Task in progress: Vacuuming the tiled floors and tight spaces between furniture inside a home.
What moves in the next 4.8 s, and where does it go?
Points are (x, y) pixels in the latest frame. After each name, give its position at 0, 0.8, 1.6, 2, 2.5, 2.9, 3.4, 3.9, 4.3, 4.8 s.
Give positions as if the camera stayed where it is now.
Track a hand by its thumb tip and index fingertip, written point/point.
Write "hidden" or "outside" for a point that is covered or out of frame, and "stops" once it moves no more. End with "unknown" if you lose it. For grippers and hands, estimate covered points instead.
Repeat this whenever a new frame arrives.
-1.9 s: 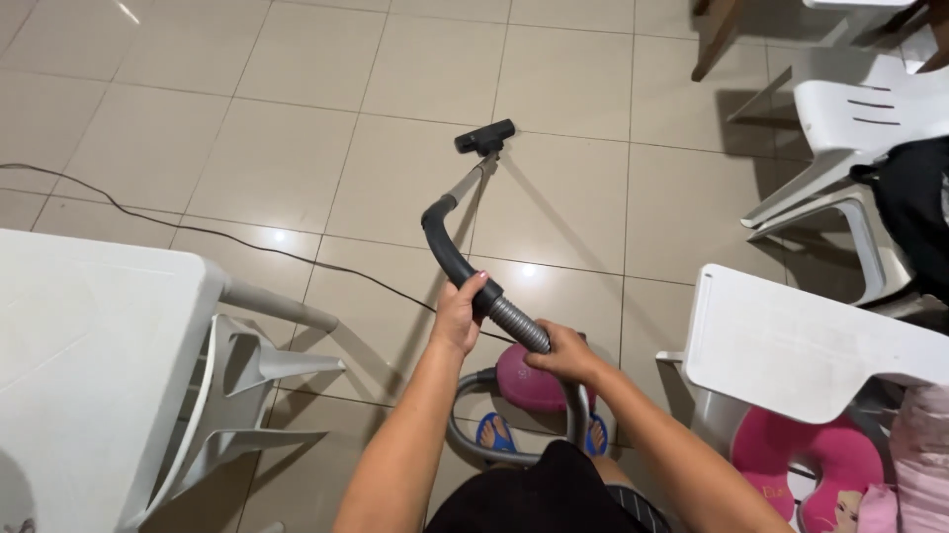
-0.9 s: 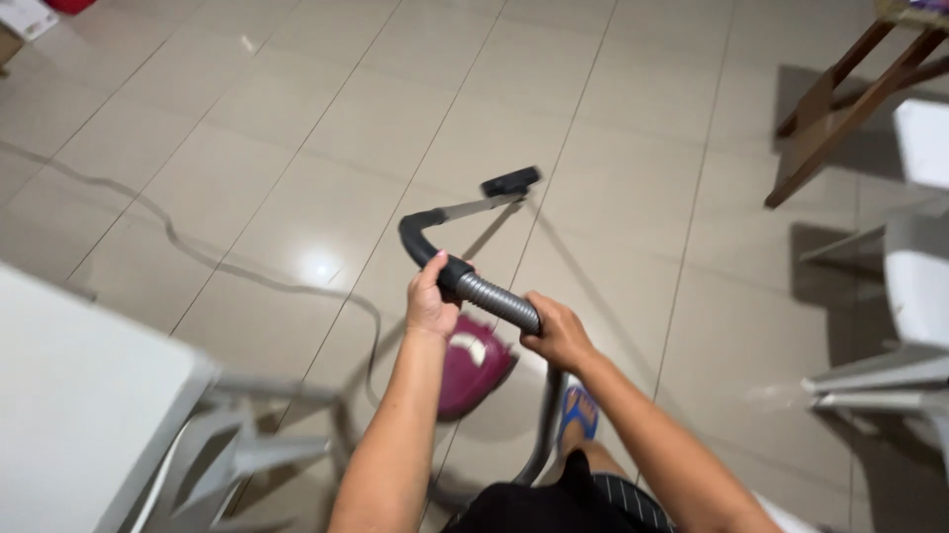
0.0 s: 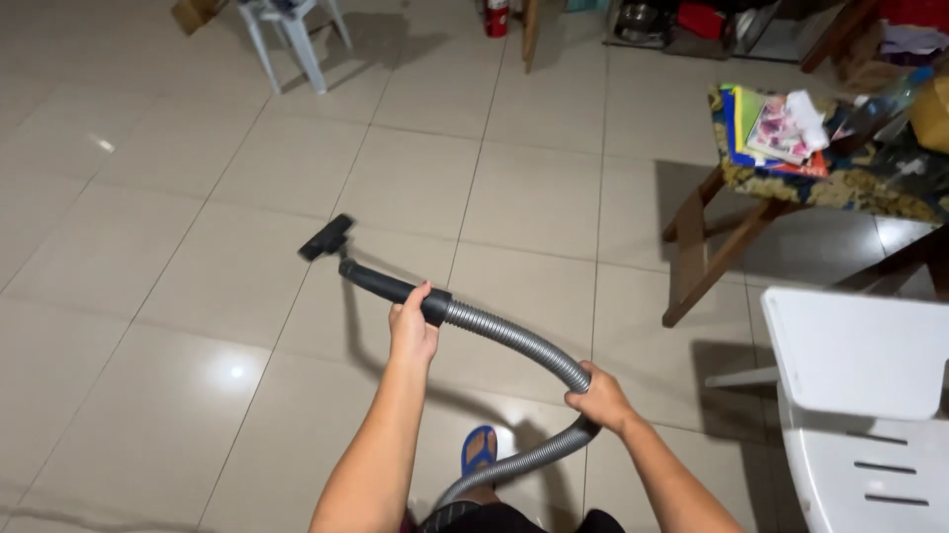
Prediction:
grey vacuum hose with black handle: (436, 306) (514, 147) (620, 23) (676, 1) (644, 0) (610, 57) (600, 83) (630, 98) (616, 159) (602, 179)
metal vacuum wand with black floor head: (340, 249) (429, 126) (512, 13) outside (623, 100) (623, 100) (623, 100) (623, 100) (623, 100) (627, 144)
left hand: (425, 280)/(421, 279) (473, 124)/(473, 131) outside outside outside (609, 17)/(610, 22) (628, 45)/(620, 64) (644, 101)/(630, 115) (623, 152)/(620, 156) (637, 190)/(645, 195)
right hand: (569, 392)/(573, 372) (641, 176)/(644, 160) (684, 78)/(692, 74) (723, 54)/(732, 52) (698, 65)/(707, 58) (645, 114)/(654, 110) (575, 128)/(584, 136) (627, 75)/(635, 100) (611, 147)/(608, 162) (598, 168)/(600, 184)

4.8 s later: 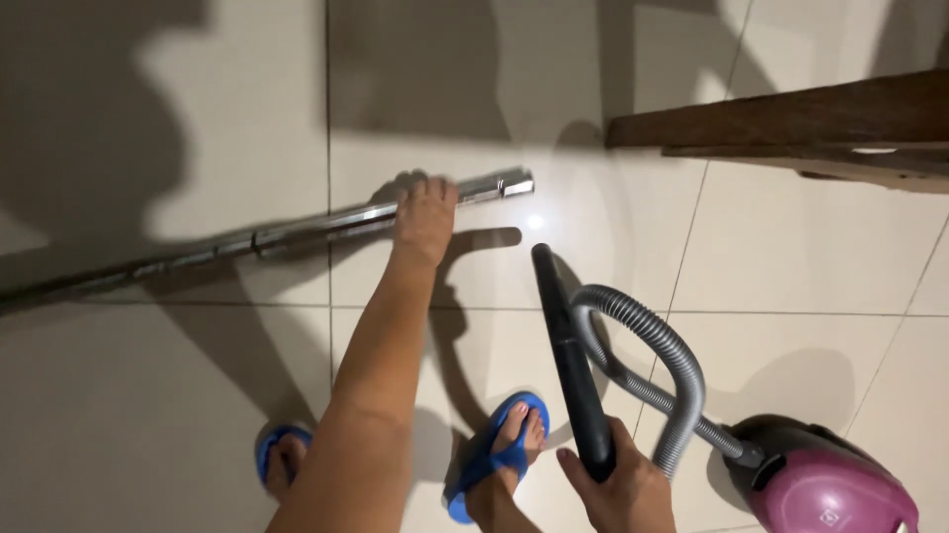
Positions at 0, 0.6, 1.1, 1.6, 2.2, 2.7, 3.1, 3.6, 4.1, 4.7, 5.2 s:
grey vacuum hose with black handle: (590, 429) outside hidden hidden hidden outside outside outside outside outside outside
metal vacuum wand with black floor head: (267, 238) outside outside hidden hidden outside outside outside outside outside outside
left hand: (444, 214)/(449, 185) outside/(376, 495) outside outside outside outside outside outside outside outside outside
right hand: (566, 452)/(602, 427) outside unknown

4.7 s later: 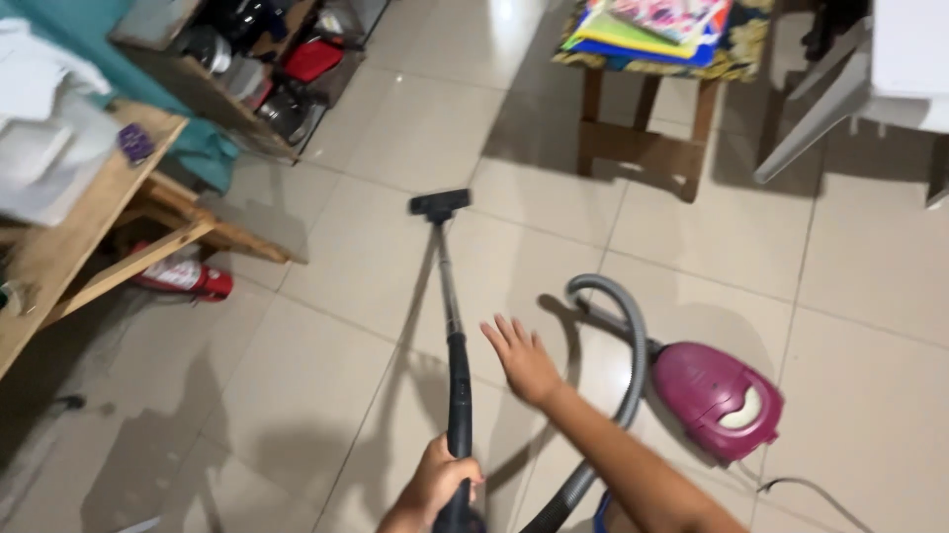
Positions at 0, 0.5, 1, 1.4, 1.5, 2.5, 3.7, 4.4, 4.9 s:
grey vacuum hose with black handle: (460, 444) outside (402, 441) (409, 381) (357, 374) (182, 411) (407, 68) (502, 52) (588, 64)
metal vacuum wand with black floor head: (446, 269) (413, 355) (551, 349) (547, 306) (499, 304) (244, 262) (314, 11) (359, 37) (406, 76)
left hand: (477, 469)/(470, 458) outside (340, 479)/(362, 460) (361, 392)/(388, 372) (306, 389)/(333, 365) (165, 431)/(167, 423) (392, 48)/(400, 64) (468, 40)/(476, 53) (537, 46)/(548, 63)
right hand: (516, 365)/(486, 326) (384, 453)/(383, 442) (485, 411)/(488, 400) (495, 352)/(492, 345) (448, 347)/(444, 340) (236, 336)/(225, 315) (409, 72)/(411, 60) (522, 54)/(512, 47) (617, 80)/(604, 70)

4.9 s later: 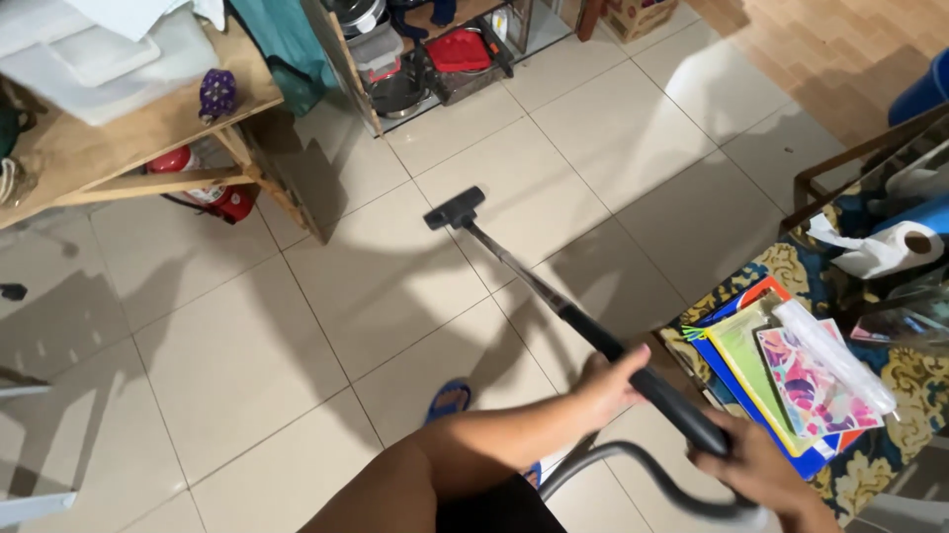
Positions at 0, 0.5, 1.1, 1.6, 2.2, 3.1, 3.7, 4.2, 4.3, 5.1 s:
grey vacuum hose with black handle: (676, 410) (546, 237) (594, 301) (831, 526) (596, 328) (358, 166) (443, 320) (443, 323) (417, 293) (387, 230)
metal vacuum wand with black floor head: (503, 255) (425, 135) (449, 184) (542, 351) (418, 246) (285, 80) (323, 196) (313, 208) (301, 184) (300, 122)
left hand: (642, 349)/(641, 361) (524, 194)/(530, 209) (575, 258)/(577, 268) (778, 464)/(784, 465) (554, 289)/(557, 293) (345, 136)/(351, 142) (428, 283)/(432, 289) (424, 287)/(428, 292) (401, 262)/(404, 264) (380, 203)/(381, 210)
right hand: (690, 459)/(687, 423) (555, 270)/(558, 257) (608, 333)/(608, 301) outside (617, 369)/(603, 343) (356, 189)/(364, 165) (446, 351)/(436, 325) (450, 357)/(440, 323) (424, 322)/(415, 293) (382, 248)/(390, 229)

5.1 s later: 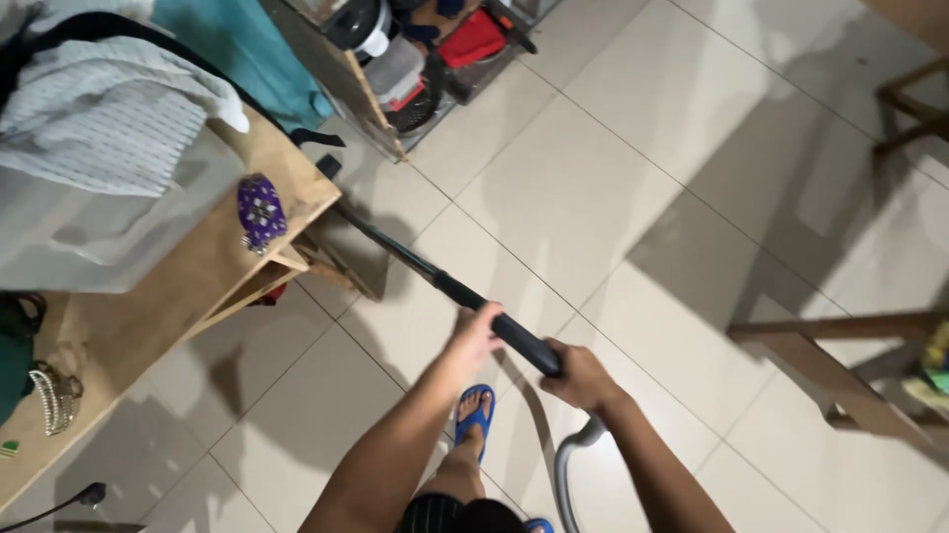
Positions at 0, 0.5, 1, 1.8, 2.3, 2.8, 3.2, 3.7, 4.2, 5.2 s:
grey vacuum hose with black handle: (526, 345) outside outside (552, 265) (492, 345) (449, 465) (427, 401) (439, 246) (495, 193) (578, 176)
metal vacuum wand with black floor head: (378, 237) (582, 404) (696, 419) (652, 93) (590, 182) (539, 315) (510, 255) (480, 88) (531, 27) outside
left hand: (499, 306)/(495, 308) outside outside (558, 226)/(563, 235) (502, 354)/(495, 360) (470, 479)/(472, 452) (441, 430)/(440, 411) (453, 266)/(452, 251) (506, 210)/(507, 192) (597, 193)/(588, 181)
right hand: (546, 385)/(538, 351) outside outside (584, 202)/(573, 206) (543, 254)/(528, 265) (471, 363)/(460, 368) (421, 331)/(424, 337) (430, 195)/(436, 200) (486, 150)/(493, 152) (558, 122)/(562, 128)

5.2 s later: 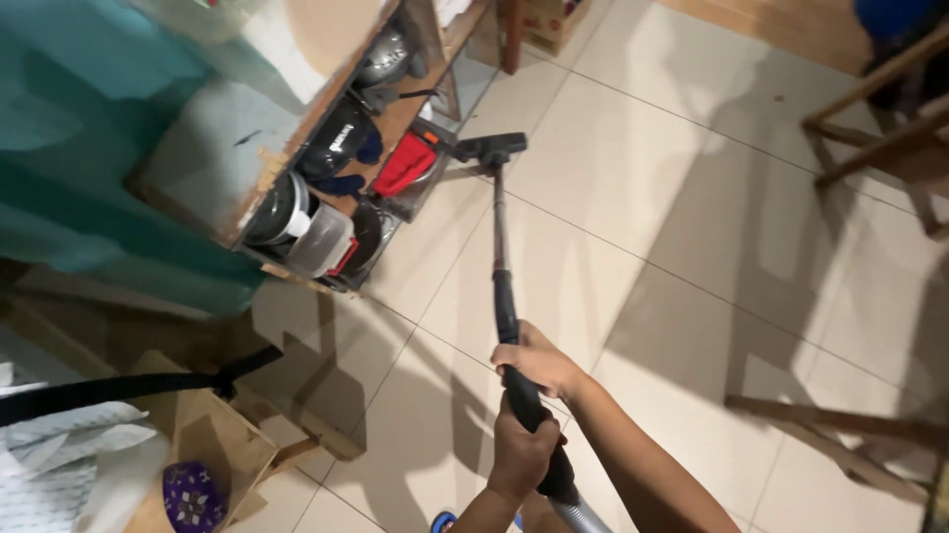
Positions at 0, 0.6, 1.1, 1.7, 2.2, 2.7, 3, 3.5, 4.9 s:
grey vacuum hose with black handle: (526, 404) outside (580, 492) (669, 360) (596, 316) (565, 314) (588, 344) (648, 369) (588, 330)
metal vacuum wand with black floor head: (498, 204) (432, 352) (496, 295) (624, 188) (551, 102) (514, 152) (543, 177) (629, 167) (578, 166)
left hand: (551, 422)/(539, 398) outside outside/(598, 491) (697, 388)/(686, 364) (617, 343)/(610, 321) (588, 333)/(580, 308) (613, 364)/(612, 345) (683, 397)/(677, 374) (620, 342)/(605, 339)
right hand: (492, 353)/(499, 347) (442, 532)/(456, 503) (549, 429)/(553, 423) (642, 319)/(636, 301) (572, 273)/(571, 252) (538, 275)/(540, 275) (556, 302)/(563, 301) (612, 320)/(617, 312) (568, 301)/(572, 294)

